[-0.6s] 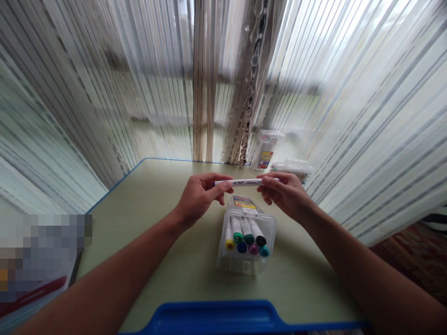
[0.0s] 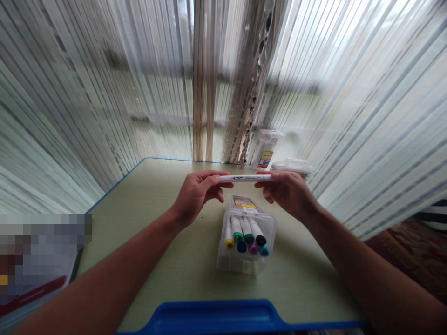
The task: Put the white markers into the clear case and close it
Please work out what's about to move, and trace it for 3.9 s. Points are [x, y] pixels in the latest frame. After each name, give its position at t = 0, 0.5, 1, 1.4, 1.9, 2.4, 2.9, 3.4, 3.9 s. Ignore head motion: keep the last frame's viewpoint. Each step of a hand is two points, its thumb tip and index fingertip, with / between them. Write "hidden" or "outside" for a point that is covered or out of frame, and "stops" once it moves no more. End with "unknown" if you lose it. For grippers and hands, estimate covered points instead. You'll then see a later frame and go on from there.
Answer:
left hand: [224, 178]/[231, 176] [235, 187]/[230, 184] [233, 183]/[232, 182] [235, 187]/[233, 182] [236, 189]/[231, 185] [235, 188]/[231, 184] [234, 186]/[232, 183] [237, 192]/[232, 183] [232, 181]/[231, 183]
right hand: [271, 175]/[259, 175] [258, 189]/[253, 180] [260, 183]/[254, 180] [261, 183]/[257, 179] [258, 190]/[256, 183] [259, 189]/[255, 182] [258, 185]/[255, 182] [258, 190]/[254, 180] [260, 182]/[254, 181]

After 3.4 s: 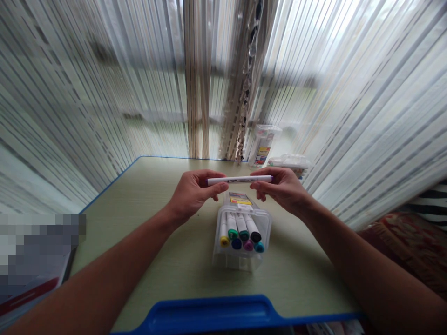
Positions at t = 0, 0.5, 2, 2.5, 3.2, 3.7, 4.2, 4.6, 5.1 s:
left hand: [232, 189]/[228, 180] [227, 178]/[227, 180] [222, 175]/[226, 173] [213, 170]/[225, 169] [230, 182]/[227, 179] [217, 171]/[223, 172] [230, 183]/[227, 181] [216, 172]/[223, 176] [229, 187]/[226, 186]
right hand: [254, 186]/[250, 176] [255, 178]/[250, 178] [261, 176]/[253, 172] [269, 169]/[254, 167] [254, 180]/[250, 180] [266, 169]/[252, 169] [254, 177]/[249, 178] [260, 172]/[251, 172] [247, 186]/[247, 186]

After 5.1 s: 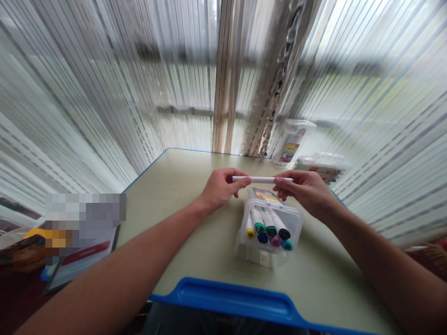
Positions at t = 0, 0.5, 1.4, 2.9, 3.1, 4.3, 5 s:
white marker with purple ends: [262, 180] [263, 174] [263, 176] [264, 171] [265, 171] [265, 173] [261, 178]
left hand: [254, 181]/[250, 180] [245, 172]/[248, 173] [251, 177]/[248, 174] [244, 168]/[249, 169] [241, 166]/[248, 168] [243, 168]/[249, 170] [253, 180]/[250, 178]
right hand: [273, 181]/[272, 182] [282, 175]/[275, 172] [279, 177]/[274, 176] [289, 170]/[278, 168] [294, 168]/[279, 166] [289, 172]/[276, 170] [276, 181]/[273, 179]

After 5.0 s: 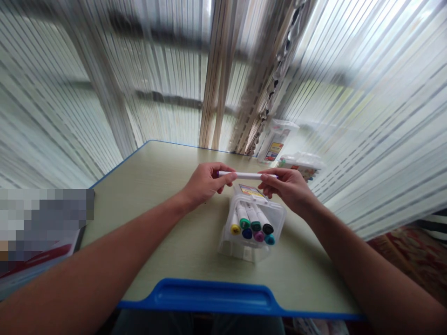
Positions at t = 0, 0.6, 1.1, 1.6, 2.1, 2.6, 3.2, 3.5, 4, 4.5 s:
left hand: [240, 176]/[236, 175] [226, 164]/[234, 167] [234, 170]/[235, 171] [239, 175]/[236, 173] [227, 163]/[232, 166] [238, 175]/[236, 173] [232, 170]/[235, 170] [225, 165]/[234, 167] [240, 176]/[236, 172] [241, 173]/[236, 174]
right hand: [261, 178]/[258, 176] [272, 167]/[262, 166] [267, 171]/[262, 170] [264, 175]/[262, 173] [273, 169]/[263, 168] [263, 175]/[261, 174] [269, 171]/[263, 169] [274, 170]/[263, 168] [264, 177]/[262, 172] [264, 175]/[263, 174]

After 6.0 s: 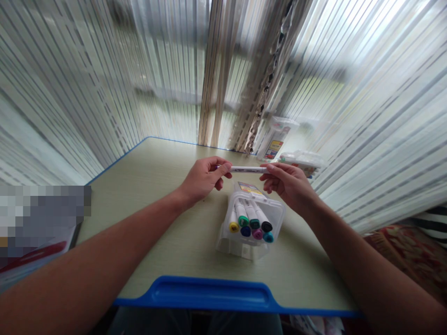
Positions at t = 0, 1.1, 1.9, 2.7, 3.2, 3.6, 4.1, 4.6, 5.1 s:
left hand: [234, 166]/[233, 169] [237, 172]/[234, 173] [238, 174]/[235, 173] [228, 168]/[234, 171] [236, 173]/[235, 173] [237, 172]/[234, 175] [240, 172]/[233, 178] [237, 170]/[230, 184] [237, 172]/[230, 183]
right hand: [267, 167]/[262, 168] [262, 173]/[261, 172] [261, 173]/[259, 171] [262, 171]/[259, 174] [262, 172]/[258, 175] stops

